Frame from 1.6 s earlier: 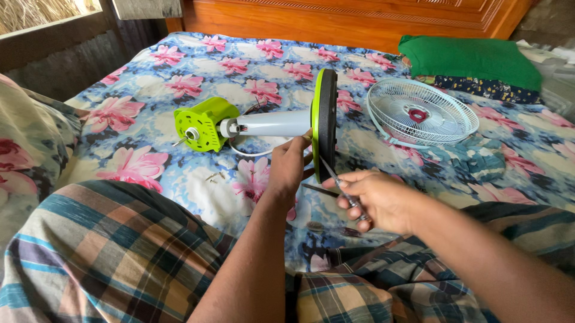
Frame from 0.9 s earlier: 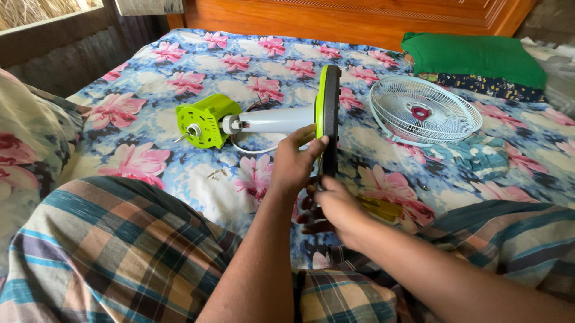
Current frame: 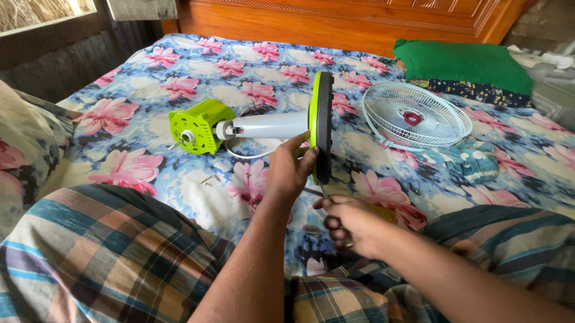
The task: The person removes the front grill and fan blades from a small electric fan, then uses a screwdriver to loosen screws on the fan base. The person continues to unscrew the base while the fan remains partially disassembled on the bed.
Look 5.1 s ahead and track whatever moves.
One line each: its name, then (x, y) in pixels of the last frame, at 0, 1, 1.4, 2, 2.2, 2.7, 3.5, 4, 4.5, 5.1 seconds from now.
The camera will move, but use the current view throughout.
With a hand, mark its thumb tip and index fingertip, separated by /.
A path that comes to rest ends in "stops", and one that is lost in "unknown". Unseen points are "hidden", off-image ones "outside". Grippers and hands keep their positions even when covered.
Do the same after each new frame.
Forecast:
green and white fan body with black base: (279, 126) (282, 127) (283, 128) (281, 126) (281, 126) (279, 127) (281, 126) (281, 125) (273, 116) (269, 114)
small clear-handled screwdriver: (334, 215) (318, 226) (358, 189) (375, 184) (373, 182) (364, 181) (364, 179) (361, 183) (358, 187) (358, 187)
yellow-handled screwdriver: (355, 204) (355, 204) (355, 204) (355, 204) (355, 204) (355, 204) (355, 204) (355, 204) (360, 204) (395, 172)
left hand: (316, 151)/(309, 134) (320, 152)/(309, 134) (318, 150)/(309, 143) (336, 181)/(314, 163) (333, 181)/(314, 163) (329, 181)/(312, 162) (329, 181)/(310, 157) (327, 177)/(311, 154) (308, 153)/(283, 138) (294, 129)/(275, 132)
right hand: (325, 207)/(318, 209) (316, 205)/(314, 208) (351, 187)/(348, 179) (381, 186)/(370, 182) (381, 182)/(370, 180) (367, 182)/(359, 179) (368, 173)/(363, 186) (363, 181)/(364, 191) (362, 216)/(364, 206) (380, 181)/(383, 186)

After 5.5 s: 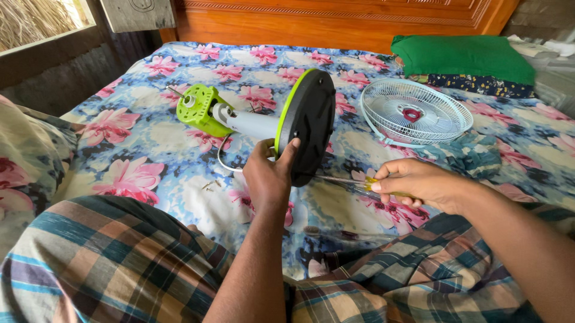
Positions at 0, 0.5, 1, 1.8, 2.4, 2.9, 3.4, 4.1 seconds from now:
yellow-handled screwdriver: (370, 184) (372, 182) (359, 183) (361, 173) (353, 180) (355, 185) (359, 167) (351, 176)
left hand: (298, 140)/(275, 145) (299, 149)/(297, 140) (301, 166)/(289, 154) (304, 159)/(294, 150) (307, 158)/(293, 159) (304, 149)/(297, 145) (305, 146)/(295, 138) (305, 145)/(293, 133)
right hand: (374, 187)/(379, 193) (375, 187)/(379, 188) (371, 186)/(370, 197) (369, 191)/(358, 170) (375, 201)/(356, 180) (374, 179)/(349, 195) (394, 152)/(376, 161) (376, 177)/(349, 194)

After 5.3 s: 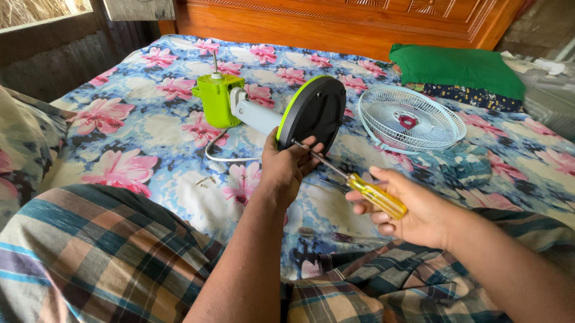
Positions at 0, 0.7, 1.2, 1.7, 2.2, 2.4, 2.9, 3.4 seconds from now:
yellow-handled screwdriver: (353, 180) (361, 178) (358, 177) (355, 175) (352, 178) (354, 182) (369, 183) (377, 184)
left hand: (304, 147)/(284, 127) (303, 148)/(283, 126) (302, 146)/(286, 125) (306, 143)/(288, 125) (301, 147)/(284, 128) (299, 147)/(284, 128) (299, 142)/(290, 129) (231, 151)/(232, 149)
right hand: (372, 175)/(351, 200) (371, 191)/(370, 186) (373, 182)/(367, 188) (376, 174)/(360, 189) (379, 165)/(355, 186) (362, 191)/(354, 178) (377, 192)/(368, 180) (386, 188)/(376, 180)

